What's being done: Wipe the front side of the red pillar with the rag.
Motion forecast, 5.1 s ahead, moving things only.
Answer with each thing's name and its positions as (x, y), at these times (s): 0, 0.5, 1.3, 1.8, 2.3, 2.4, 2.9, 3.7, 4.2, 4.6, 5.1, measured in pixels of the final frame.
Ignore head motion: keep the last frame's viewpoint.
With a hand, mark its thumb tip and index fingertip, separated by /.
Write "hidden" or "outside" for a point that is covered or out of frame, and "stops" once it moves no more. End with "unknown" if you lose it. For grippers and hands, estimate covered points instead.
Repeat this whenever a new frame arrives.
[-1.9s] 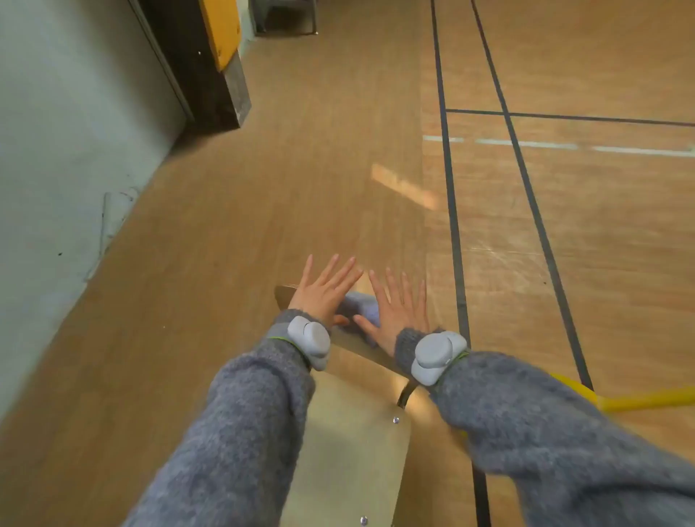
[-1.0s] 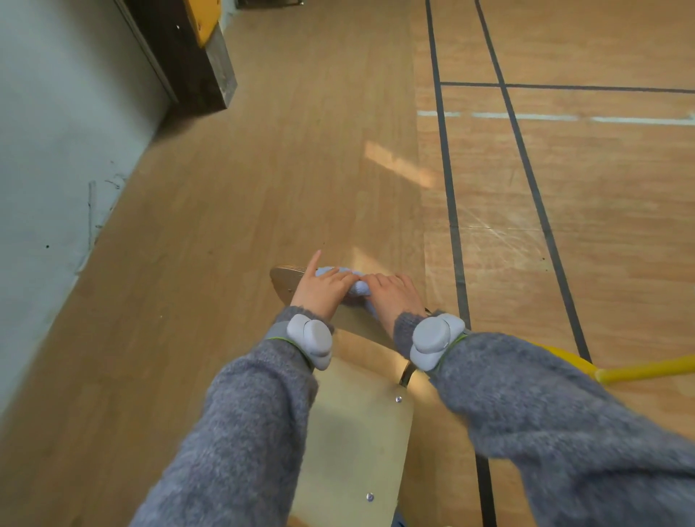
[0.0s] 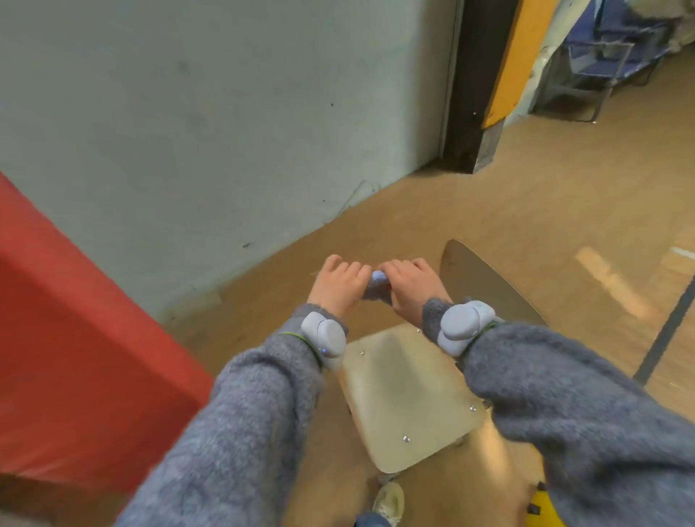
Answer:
light gray-blue rag: (377, 284) (144, 324) outside outside outside hidden hidden hidden hidden hidden hidden
left hand: (351, 279)/(355, 288) (100, 343)/(121, 333) outside unknown
right hand: (387, 287)/(382, 270) (147, 323)/(161, 314) outside outside unknown

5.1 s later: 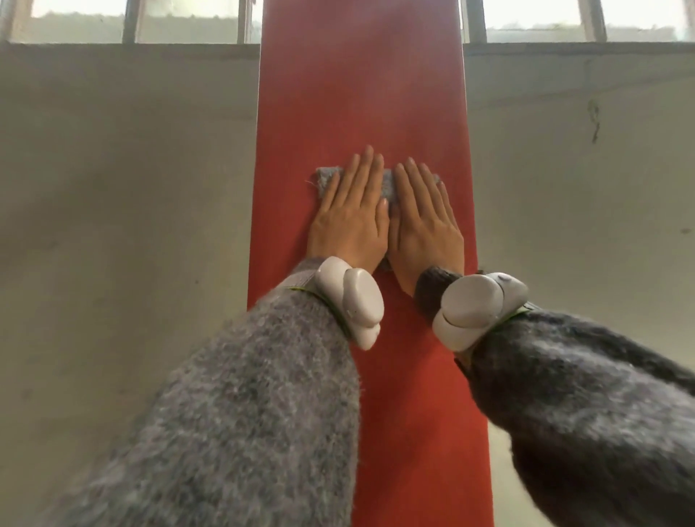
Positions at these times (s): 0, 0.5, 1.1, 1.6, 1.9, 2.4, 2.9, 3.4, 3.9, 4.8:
light gray-blue rag: (386, 209) (345, 194) (329, 261) (310, 167) (306, 245) (330, 270) (355, 344) (395, 270) (424, 405) (437, 466)
left hand: (382, 190)/(375, 141) (340, 173)/(329, 122) (324, 240)/(313, 191) (302, 145)/(291, 98) (303, 233)/(286, 187) (325, 251)/(312, 202) (355, 332)/(335, 287) (390, 261)/(374, 221) (421, 393)/(402, 344) (430, 457)/(412, 403)
right hand: (394, 199)/(401, 172) (350, 178)/(359, 144) (336, 252)/(346, 220) (316, 147)/(323, 104) (314, 240)/(326, 208) (342, 257)/(353, 222) (368, 336)/(376, 296) (412, 255)/(418, 223) (441, 396)/(445, 354) (451, 454)/(448, 412)

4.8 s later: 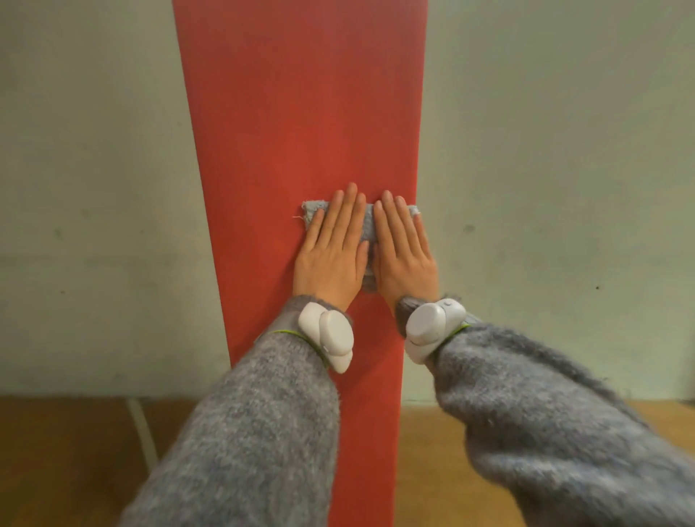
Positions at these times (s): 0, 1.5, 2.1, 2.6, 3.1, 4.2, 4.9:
light gray-blue rag: (367, 239) (291, 212) (262, 155) (256, 249) (266, 253) (315, 276) (349, 259)
left hand: (362, 232)/(353, 193) (283, 202)/(277, 161) (247, 141)/(241, 97) (249, 242)/(244, 203) (260, 243)/(255, 205) (307, 264)/(303, 228) (342, 250)/(336, 210)
right hand: (378, 229)/(382, 200) (308, 202)/(313, 169) (279, 145)/(279, 100) (270, 240)/(272, 203) (274, 238)/(282, 206) (320, 264)/(334, 231) (360, 249)/(367, 216)

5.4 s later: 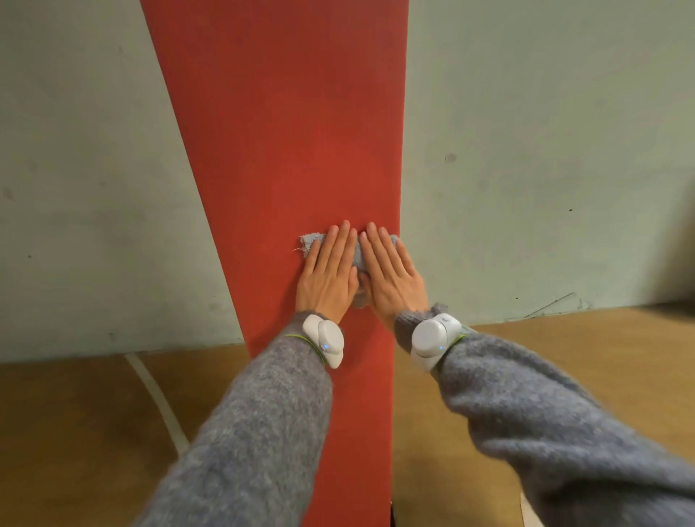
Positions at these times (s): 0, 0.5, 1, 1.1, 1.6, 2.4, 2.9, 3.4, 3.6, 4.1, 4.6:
light gray-blue rag: (356, 265) (374, 209) (371, 263) (363, 243) (344, 287) (317, 286) (279, 242) (274, 313) (272, 318) (260, 285) (271, 347)
left hand: (350, 257)/(347, 223) (369, 208)/(361, 169) (363, 263)/(363, 228) (356, 240)/(352, 203) (341, 304)/(341, 268) (307, 291)/(306, 274) (267, 244)/(269, 224) (261, 313)/(266, 298) (262, 312)/(267, 299) (253, 289)/(252, 271) (265, 333)/(261, 340)
right hand: (365, 258)/(370, 227) (379, 208)/(389, 172) (377, 261)/(383, 230) (370, 240)/(372, 207) (352, 303)/(353, 270) (325, 290)/(325, 271) (286, 250)/(289, 221) (284, 310)/(285, 299) (284, 310)/(278, 301) (270, 285)/(273, 275) (280, 340)/(278, 328)

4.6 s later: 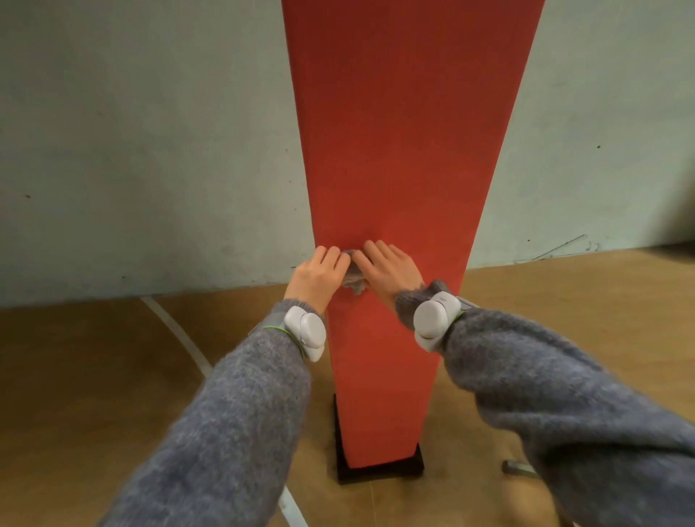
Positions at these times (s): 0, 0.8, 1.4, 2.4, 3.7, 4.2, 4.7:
light gray-blue rag: (351, 272) (379, 283) (410, 264) (440, 278) (438, 303) (342, 309) (352, 289)
left hand: (342, 258)/(340, 264) (366, 268)/(370, 272) (396, 257)/(399, 259) (426, 269)/(423, 274) (424, 293)/(425, 306) (325, 297)/(331, 307) (334, 278)/(339, 287)
right hand: (361, 264)/(359, 253) (382, 296)/(387, 266) (406, 277)/(420, 253) (441, 263)/(444, 257) (440, 294)/(448, 292) (342, 302)/(349, 300) (363, 280)/(364, 282)

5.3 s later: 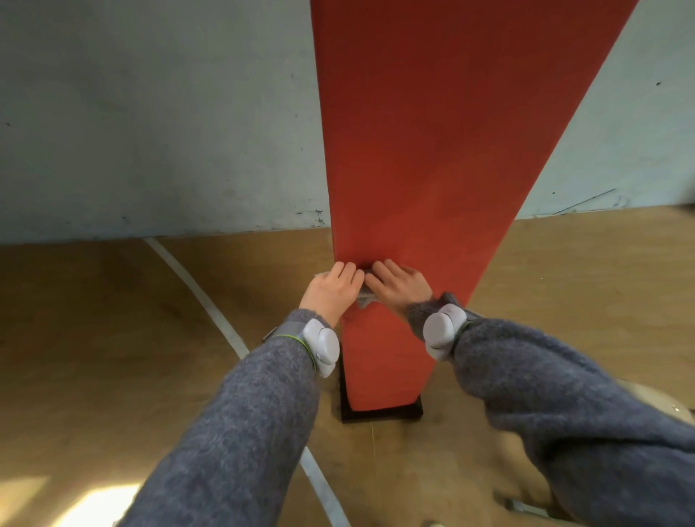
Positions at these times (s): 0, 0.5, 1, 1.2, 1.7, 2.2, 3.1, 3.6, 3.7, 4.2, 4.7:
light gray-blue rag: (365, 287) (375, 256) (371, 254) (373, 258) (388, 261) (399, 264) (423, 267) (452, 238) (458, 227) (455, 273) (492, 218)
left hand: (347, 276)/(350, 286) (351, 247)/(357, 257) (354, 254)/(361, 239) (367, 261)/(359, 246) (368, 262)/(372, 244) (382, 266)/(387, 246) (412, 270)/(416, 250) (440, 242)/(442, 222) (443, 227)/(450, 210) (441, 272)/(446, 257) (478, 221)/(474, 212)
right hand: (365, 274)/(371, 276) (384, 243)/(384, 243) (378, 250)/(378, 234) (383, 253)/(381, 239) (397, 267)/(398, 245) (412, 262)/(413, 256) (438, 265)/(442, 257) (463, 245)/(470, 218) (471, 236)/(477, 208) (464, 274)/(471, 265) (509, 220)/(513, 198)

